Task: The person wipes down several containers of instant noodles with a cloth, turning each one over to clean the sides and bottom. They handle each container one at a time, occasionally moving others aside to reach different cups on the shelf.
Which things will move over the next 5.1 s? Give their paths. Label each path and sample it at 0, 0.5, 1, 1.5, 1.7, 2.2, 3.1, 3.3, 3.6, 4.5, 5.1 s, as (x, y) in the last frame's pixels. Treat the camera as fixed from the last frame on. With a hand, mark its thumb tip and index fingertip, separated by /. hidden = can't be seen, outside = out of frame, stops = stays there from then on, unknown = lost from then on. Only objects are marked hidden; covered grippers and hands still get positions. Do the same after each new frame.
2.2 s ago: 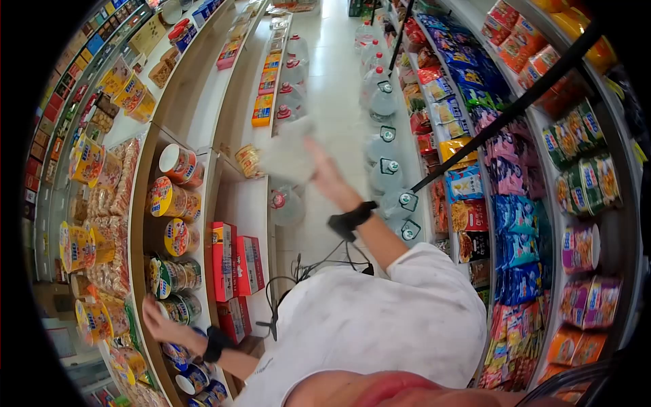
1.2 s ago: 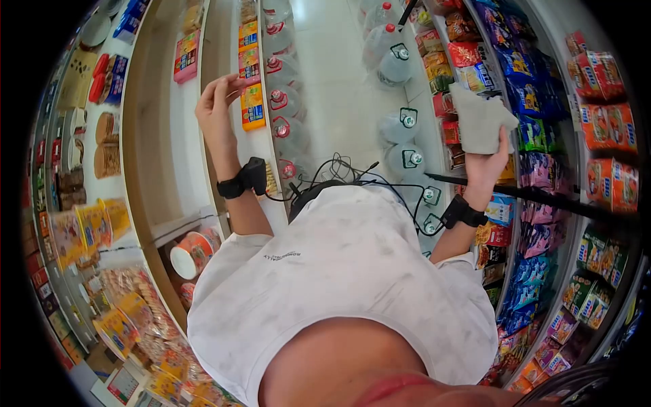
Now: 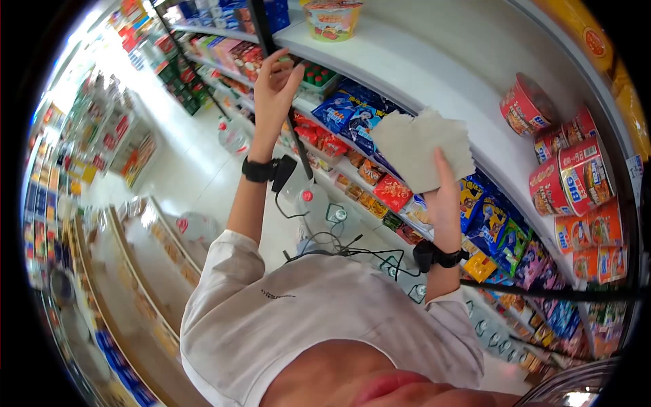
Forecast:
grey cloth: (420, 148) (389, 63) (382, 28) (450, 88) (439, 87) (430, 90) (367, 63) (344, 54) (413, 78) (450, 117) (469, 134)
yellow instant noodle cup: (333, 18) (325, 7) (358, 12) (376, 56) (379, 42) (362, 69) (352, 44) (345, 83) (364, 105) (397, 72) (446, 83)
left hand: (302, 70)/(290, 52) (339, 20)/outside (366, 36)/outside (334, 23)/(358, 25) (346, 53)/(354, 13) (311, 51)/(353, 47) (345, 82)/(347, 12) (338, 111)/(366, 47) (344, 134)/(373, 70) (369, 63)/(393, 70) (410, 51)/(456, 76)
right hand: (437, 153)/(432, 140) (408, 60)/(404, 53) (362, 28)/(405, 16) (405, 104)/(437, 85) (401, 101)/(429, 85) (420, 100)/(416, 74) (346, 79)/(369, 42) (337, 75)/(358, 34) (421, 70)/(402, 65) (440, 116)/(445, 98) (473, 160)/(489, 119)

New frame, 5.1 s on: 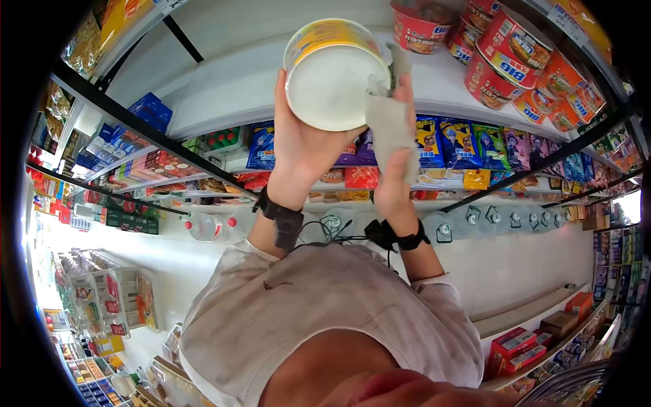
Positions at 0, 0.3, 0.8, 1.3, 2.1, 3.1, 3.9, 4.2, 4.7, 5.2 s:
grey cloth: (390, 117) (404, 115) hidden hidden hidden (368, 315) (348, 268) (303, 287) (398, 361) (468, 397)
yellow instant noodle cup: (336, 74) (314, 88) (241, 176) (247, 211) (422, 325) (341, 240) (275, 249) (299, 228) (415, 295) (494, 381)
left hand: (282, 73)/(340, 59) (264, 86)/(320, 74) (202, 218)/(202, 142) (204, 258)/(223, 177) (373, 354)/(419, 289) (315, 296)/(331, 228) (268, 271)/(258, 206) (291, 272)/(296, 205) (386, 282)/(421, 283) (483, 389)/(499, 364)
right hand: (411, 143)/(399, 83) (433, 148)/(432, 95) (298, 163)/(288, 140) (302, 237)/(313, 196) (457, 333)/(452, 304) (366, 335)/(397, 295) (340, 259)/(357, 228) (285, 288)/(340, 271) (369, 353)/(414, 351) outside/(500, 387)

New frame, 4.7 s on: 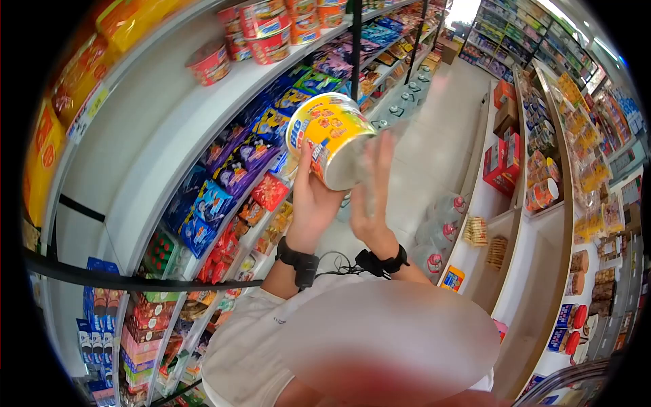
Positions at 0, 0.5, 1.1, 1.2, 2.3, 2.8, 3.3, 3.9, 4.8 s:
grey cloth: (368, 163) (479, 164) (479, 162) (463, 157) (497, 180) (511, 190) (525, 218) (516, 221) hidden
yellow instant noodle cup: (330, 138) (460, 126) (460, 118) (439, 115) (395, 124) (476, 161) (522, 189) (516, 191) (476, 128)
left hand: (303, 146)/(328, 135) (454, 128)/(449, 122) (465, 157)/(432, 98) (437, 144)/(414, 98) (380, 156)/(376, 116) (447, 161)/(450, 147) (523, 214)/(519, 173) (512, 213)/(512, 175) (468, 120)/(468, 124)
right hand: (351, 184)/(362, 145) (499, 155)/(483, 136) (488, 156)/(479, 142) (470, 142)/(456, 129) (425, 134)/(404, 128) (515, 180)/(502, 164) (536, 214)/(527, 200) (525, 207)/(516, 195) (541, 249)/(543, 252)

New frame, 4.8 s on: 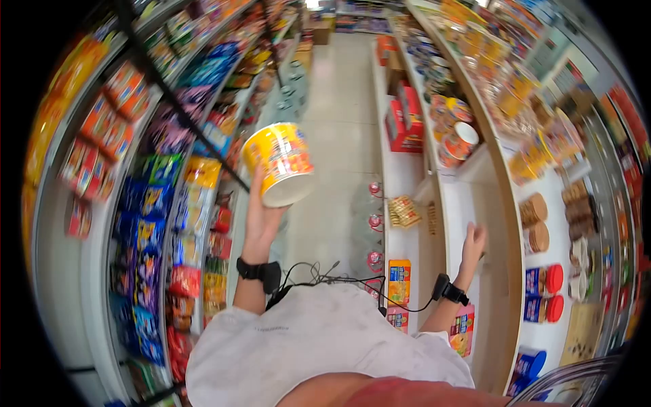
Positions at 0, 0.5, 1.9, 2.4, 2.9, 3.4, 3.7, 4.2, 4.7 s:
yellow instant noodle cup: (280, 163) (269, 218) (88, 310) (78, 283) (82, 282) (82, 278) (80, 282) (79, 279) hidden
left hand: (255, 168)/(274, 160) (272, 244)/(235, 201) (90, 325)/(85, 324) (82, 294)/(74, 302) (86, 295)/(78, 300) (85, 296)/(80, 300) (87, 303)/(78, 309) (123, 319)/(124, 318) (148, 228)/(146, 222)
right hand: (470, 224)/(477, 223) (297, 225)/(290, 209) (101, 330)/(76, 288) (86, 293)/(68, 259) (91, 285)/(71, 257) (92, 292)/(72, 260) (92, 296)/(70, 264) (220, 204)/(223, 196) (352, 171)/(348, 169)

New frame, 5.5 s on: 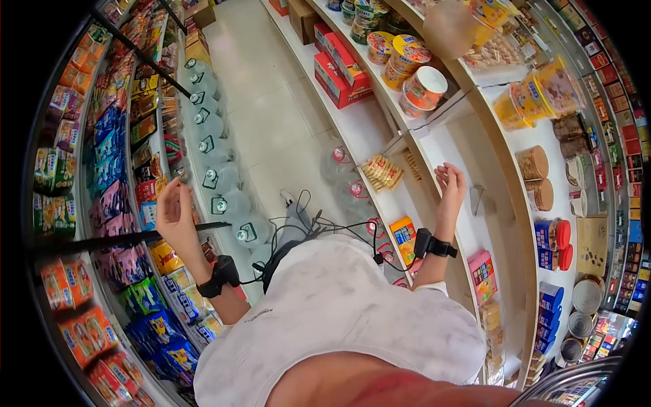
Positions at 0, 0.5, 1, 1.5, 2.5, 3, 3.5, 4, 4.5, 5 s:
yellow instant noodle cup: (559, 86) (559, 86) (562, 80) (579, 86) outside (570, 75) (564, 86) (559, 90) stops
left hand: (182, 188)/(176, 179) (142, 101)/(143, 97) (184, 42)/(186, 40) outside outside outside outside outside outside outside
right hand: (451, 169)/(445, 164) (523, 80)/(560, 110) (546, 54)/(585, 83) (567, 60)/(581, 91) outside (540, 32)/(566, 51) (540, 44)/(561, 66) (454, 2)/(472, 20) outside outside

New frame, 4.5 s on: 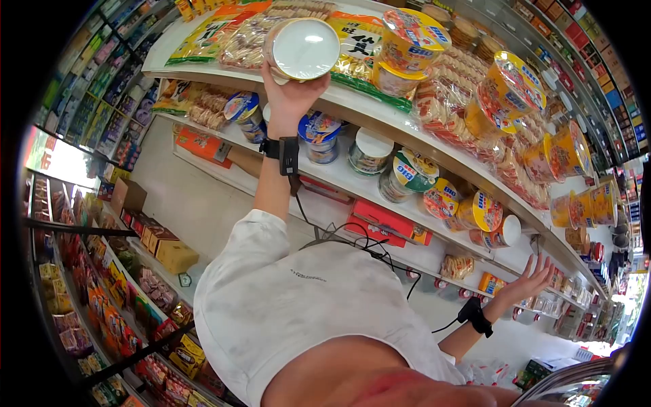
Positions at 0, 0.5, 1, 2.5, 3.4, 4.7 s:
yellow instant noodle cup: (302, 50) (295, 55) (305, 72) outside outside outside
left hand: (264, 62)/(303, 56) (254, 72)/(296, 52) (273, 90)/(308, 66) outside outside outside
right hand: (548, 271)/(552, 263) (542, 237)/(545, 225) (508, 208)/(507, 192) outside outside unknown

